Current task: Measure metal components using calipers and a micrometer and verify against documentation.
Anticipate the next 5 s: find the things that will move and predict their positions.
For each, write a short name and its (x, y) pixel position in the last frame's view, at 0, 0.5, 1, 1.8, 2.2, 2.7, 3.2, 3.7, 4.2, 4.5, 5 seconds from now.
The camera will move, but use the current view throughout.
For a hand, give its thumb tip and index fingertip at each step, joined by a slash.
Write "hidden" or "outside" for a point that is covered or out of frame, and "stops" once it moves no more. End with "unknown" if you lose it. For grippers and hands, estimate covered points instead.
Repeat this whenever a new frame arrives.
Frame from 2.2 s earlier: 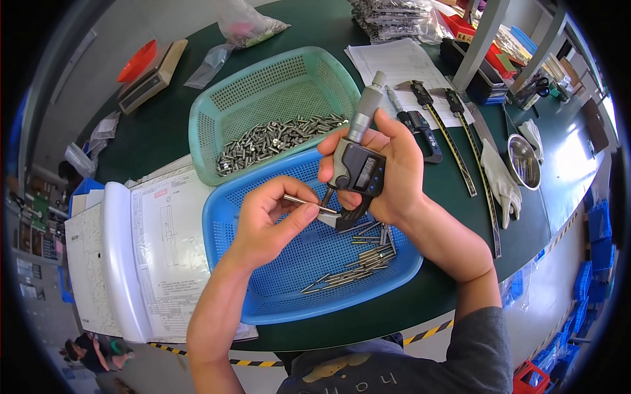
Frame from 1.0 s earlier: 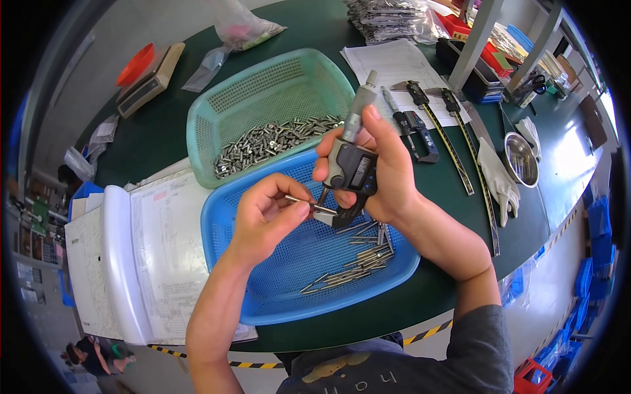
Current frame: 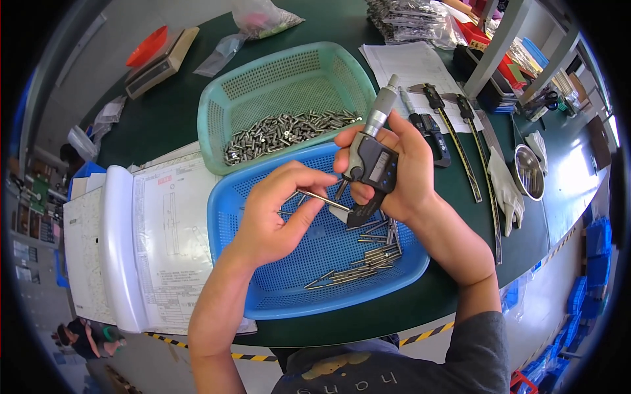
grey digital micrometer: (373, 163) (364, 173) (369, 171) (370, 171) (364, 170) (369, 172) (367, 174) (368, 173) (371, 166) (372, 167) (476, 131)
thin metal pin: (324, 200) (330, 212) (328, 209) (324, 208) (322, 210) (317, 209) (316, 210) (313, 206) (299, 194) hidden hidden
left hand: (318, 200)/(329, 183) (327, 214)/(323, 199) (326, 213)/(326, 202) (325, 213)/(326, 206) (327, 214)/(326, 209) (326, 213)/(324, 209) (325, 212)/(321, 208) (322, 210)/(317, 206) (302, 195)/(295, 191) (310, 201)/(301, 205) (291, 177)/(266, 199)
right hand: (394, 109)/(340, 139) (387, 111)/(331, 157) (384, 108)/(334, 155) (387, 104)/(335, 154) (386, 104)/(328, 147) (388, 103)/(334, 155) (384, 106)/(330, 157) (380, 105)/(334, 156) (395, 103)/(333, 140) (395, 102)/(332, 138) (445, 107)/(441, 107)

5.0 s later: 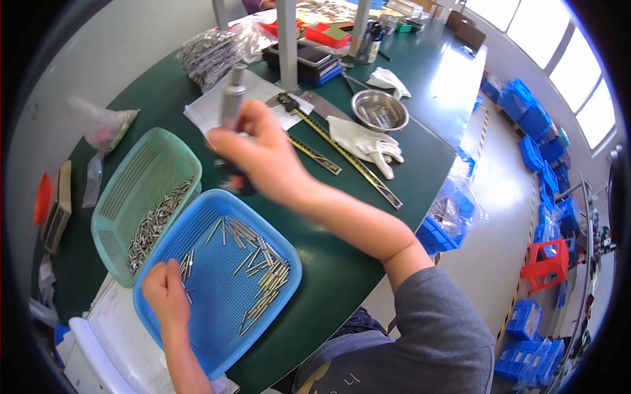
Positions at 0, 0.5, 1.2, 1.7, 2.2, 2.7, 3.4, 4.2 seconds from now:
grey digital micrometer: (228, 148) (319, 220) (326, 221) stops
white work glove: (388, 82) (388, 82) (373, 70) (161, 152) (130, 233) (142, 242) (121, 259) (125, 270)
left hand: (172, 261)/(168, 287) (185, 263)/(177, 288) (192, 264)/(185, 287) (181, 247)/(181, 251) (162, 228)/(152, 223) (181, 233)/(166, 226) (112, 248)/(120, 229) (133, 238)/(132, 221)
right hand: (214, 141)/(226, 136) (300, 211)/(316, 210) (380, 45)/(378, 59) (177, 116)/(169, 105) (168, 218)/(150, 207) (162, 186)/(180, 201) (175, 294)/(181, 290) (164, 267)/(178, 251)

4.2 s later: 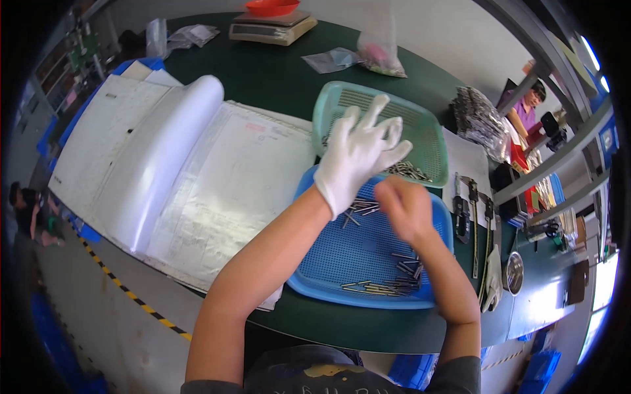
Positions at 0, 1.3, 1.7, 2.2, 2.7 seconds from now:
white work glove: (359, 153) (343, 189) (371, 189) (389, 256) (393, 264)
left hand: (384, 150)/(401, 145) (358, 115)/(379, 120) (395, 160)/(394, 153) (399, 267)/(398, 266) (403, 267)/(399, 260)
right hand: (375, 191)/(383, 195) (325, 289)/(330, 283) (420, 204)/(427, 200) (450, 307)/(460, 284) (463, 294)/(470, 277)

